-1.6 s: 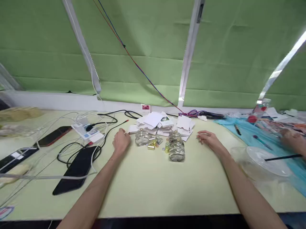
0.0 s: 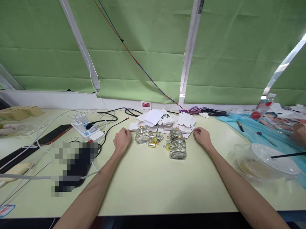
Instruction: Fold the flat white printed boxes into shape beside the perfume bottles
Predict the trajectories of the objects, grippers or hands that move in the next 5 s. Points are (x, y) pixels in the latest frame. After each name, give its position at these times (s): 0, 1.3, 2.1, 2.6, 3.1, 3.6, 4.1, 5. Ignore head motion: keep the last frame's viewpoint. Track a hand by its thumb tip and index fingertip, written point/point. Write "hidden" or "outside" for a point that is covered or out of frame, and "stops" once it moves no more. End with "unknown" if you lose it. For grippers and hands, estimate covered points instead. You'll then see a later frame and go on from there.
white box with flower picture: (165, 117) (165, 117) (165, 117) (165, 117) (164, 115) (163, 117) (166, 114) (161, 122)
left hand: (127, 130)/(128, 134) (127, 131)/(128, 134) (128, 128)/(129, 133) (136, 125)/(135, 129) (164, 145)/(158, 153) (163, 144)/(157, 153) (164, 147)/(158, 155) (159, 137)/(157, 137)
right hand: (196, 132)/(193, 131) (195, 132)/(193, 132) (196, 132)/(193, 131) (196, 124)/(194, 123) (164, 117)/(167, 110) (161, 124)/(165, 111) (169, 114)/(173, 103) (173, 119)/(173, 107)

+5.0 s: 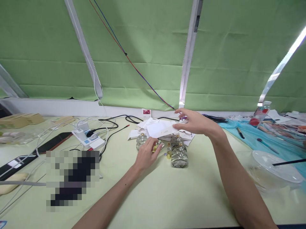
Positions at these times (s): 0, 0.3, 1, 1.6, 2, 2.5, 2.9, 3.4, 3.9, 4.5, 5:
white box with flower picture: (163, 129) (166, 133) (157, 128) (157, 129) (158, 130) (158, 130) (157, 127) (161, 126) (160, 126) (158, 128) (152, 128)
left hand: (161, 144)/(159, 145) (158, 143)/(157, 133) (156, 139)/(155, 135) (159, 141)/(154, 139) (155, 139)/(154, 134) (156, 138)/(156, 133) (161, 142)/(151, 130) (159, 142)/(155, 133) (154, 139)/(153, 128) (153, 137)/(154, 130) (146, 131)/(148, 127)
right hand: (175, 127)/(174, 115) (170, 134)/(165, 119) (158, 130)/(161, 108) (151, 132)/(161, 108) (157, 121)/(162, 113) (158, 120)/(160, 117) (155, 122)/(158, 114) (162, 116)/(156, 118) (162, 117)/(155, 119) (160, 117)/(154, 121) (160, 137)/(153, 124)

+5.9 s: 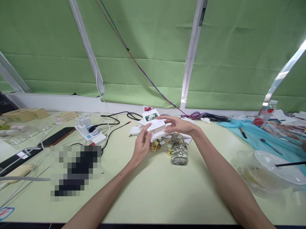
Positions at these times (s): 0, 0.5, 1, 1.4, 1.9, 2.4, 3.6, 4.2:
left hand: (151, 132)/(151, 124) (154, 135)/(153, 124) (154, 135)/(153, 125) (155, 134)/(154, 125) (154, 133)/(153, 125) (160, 138)/(154, 125) (159, 136)/(152, 124) (156, 133)/(152, 125)

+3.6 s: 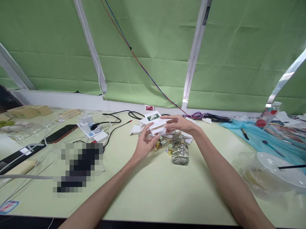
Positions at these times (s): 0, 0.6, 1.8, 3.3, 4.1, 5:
left hand: (160, 135)/(154, 123) (157, 132)/(154, 124) (158, 133)/(154, 124) (155, 132)/(152, 124) stops

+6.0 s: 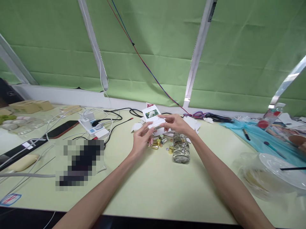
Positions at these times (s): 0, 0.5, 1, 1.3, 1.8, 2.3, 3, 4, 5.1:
white box with flower picture: (154, 119) (154, 120) (155, 120) (155, 119) (160, 117) (161, 121) (164, 121) (160, 127) (162, 128)
left hand: (156, 127)/(153, 122) (155, 127)/(154, 123) (155, 127)/(154, 123) (157, 128)/(156, 124) (163, 137)/(165, 133) (164, 141)/(166, 136) (160, 135)/(161, 131) (161, 134)/(157, 120) (166, 139)/(156, 119)
right hand: (160, 125)/(156, 117) (159, 125)/(156, 117) (160, 125)/(156, 119) (162, 119)/(158, 114) (162, 117)/(159, 111) (156, 125)/(159, 108) (160, 126)/(162, 108) (164, 138)/(152, 117) (163, 131)/(156, 109)

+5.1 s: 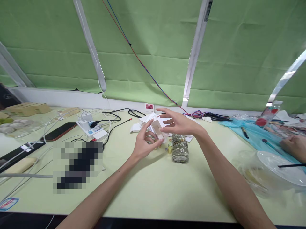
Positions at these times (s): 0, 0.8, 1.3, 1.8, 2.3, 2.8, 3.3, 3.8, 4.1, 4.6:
white box with flower picture: (159, 128) (160, 126) (162, 130) (164, 140) (161, 146) (159, 146) (159, 151) stops
left hand: (164, 139)/(154, 119) (161, 136)/(150, 116) (148, 126)/(152, 123) (154, 129)/(155, 138) (151, 128)/(155, 136) (150, 128)/(154, 135) (149, 127)/(154, 134) (152, 129)/(156, 135) (153, 130)/(156, 137) (154, 131)/(157, 138)
right hand: (160, 131)/(153, 110) (165, 120)/(160, 113) (164, 126)/(159, 122) (163, 136)/(155, 134) (161, 151)/(155, 146) (157, 154)/(155, 146) (161, 126)/(161, 123) (165, 126)/(167, 117) (165, 128)/(167, 118) (167, 129)/(168, 120)

